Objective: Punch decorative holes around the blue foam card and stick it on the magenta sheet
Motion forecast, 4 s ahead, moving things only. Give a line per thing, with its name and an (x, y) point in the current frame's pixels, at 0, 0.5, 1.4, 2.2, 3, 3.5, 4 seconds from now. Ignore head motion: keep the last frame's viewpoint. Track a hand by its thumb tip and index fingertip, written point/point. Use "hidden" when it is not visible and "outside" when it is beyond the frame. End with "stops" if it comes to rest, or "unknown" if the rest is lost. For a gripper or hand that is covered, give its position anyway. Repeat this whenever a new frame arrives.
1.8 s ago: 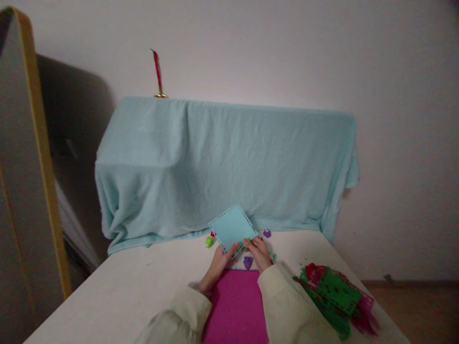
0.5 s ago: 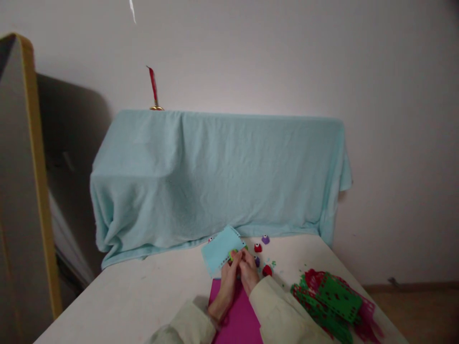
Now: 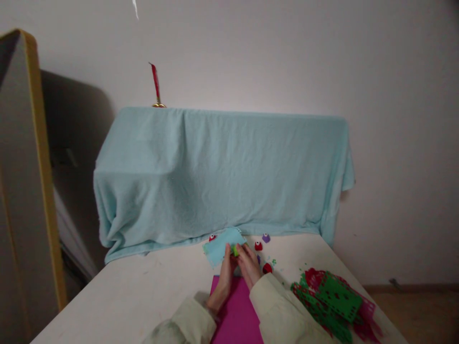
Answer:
light blue foam card: (223, 246) (223, 245) (222, 244) (219, 244) (220, 244) (231, 240) (235, 234)
lime green craft punch: (235, 251) (239, 249) (249, 249) (237, 252) (242, 264) (247, 258) (248, 258)
right hand: (239, 247)/(237, 246) (245, 242)/(237, 246) (251, 239)/(244, 244) (244, 243)/(237, 244) (237, 254)/(234, 254) (244, 244)/(246, 256) (245, 243)/(245, 249)

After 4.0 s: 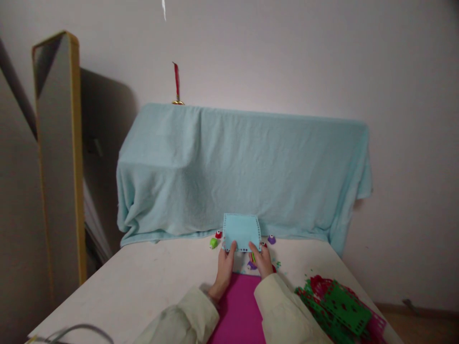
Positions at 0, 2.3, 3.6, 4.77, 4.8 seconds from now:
left hand: (236, 243)/(235, 238) (242, 247)/(239, 251) stops

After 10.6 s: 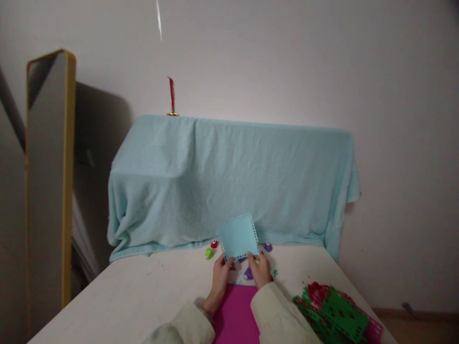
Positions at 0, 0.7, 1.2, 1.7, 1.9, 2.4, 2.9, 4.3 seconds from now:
light blue foam card: (239, 237) (239, 235) (239, 237) (231, 240) (229, 241) (231, 241) stops
left hand: (234, 258)/(235, 260) (234, 255)/(236, 258) (239, 257)/(241, 265) (242, 259)/(244, 267) (241, 260)/(243, 274) (237, 257)/(241, 274) (236, 257)/(238, 267) (235, 257)/(240, 269)

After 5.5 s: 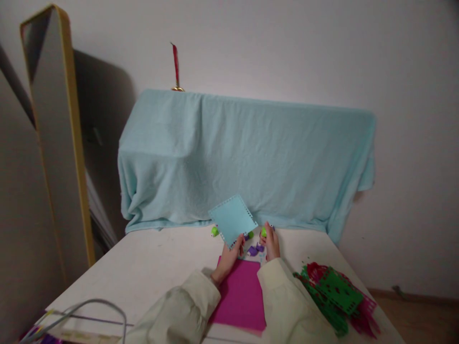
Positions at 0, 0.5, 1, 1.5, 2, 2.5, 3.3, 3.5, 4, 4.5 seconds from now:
light blue foam card: (233, 220) (232, 223) (233, 224) (255, 227) (234, 218) (231, 217) (229, 218) (228, 216) (227, 218) (226, 221)
lime green craft punch: hidden hidden (264, 231) (268, 231) (251, 241) (252, 238) (250, 239) (250, 239) hidden hidden
purple craft punch: (252, 251) (252, 251) (252, 251) (252, 251) (252, 251) (252, 251) (251, 254) (249, 251) (250, 247) (254, 236)
left hand: (241, 236)/(244, 244) (245, 238)/(245, 247) (244, 239)/(245, 244) (242, 239)/(245, 243) (238, 233)/(243, 244) (240, 233)/(243, 242) (238, 231)/(242, 237) (238, 231)/(242, 237) (235, 230)/(240, 234) (234, 230)/(237, 236)

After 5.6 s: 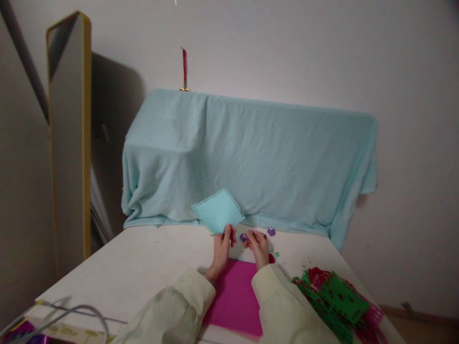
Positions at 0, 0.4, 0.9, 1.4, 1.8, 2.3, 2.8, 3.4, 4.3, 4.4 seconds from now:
light blue foam card: (218, 211) (228, 217) (235, 215) (236, 217) (235, 217) (236, 218) (237, 219) (234, 216) stops
left hand: (231, 228)/(236, 235) (234, 229)/(238, 240) stops
right hand: (249, 233)/(248, 232) (244, 236)/(245, 234) (242, 238)/(243, 232) (242, 238)/(243, 234) (242, 238)/(243, 232) (244, 236)/(244, 231) (243, 237)/(243, 231) (247, 234)/(245, 231) (243, 238)/(244, 231) (243, 238)/(245, 230)

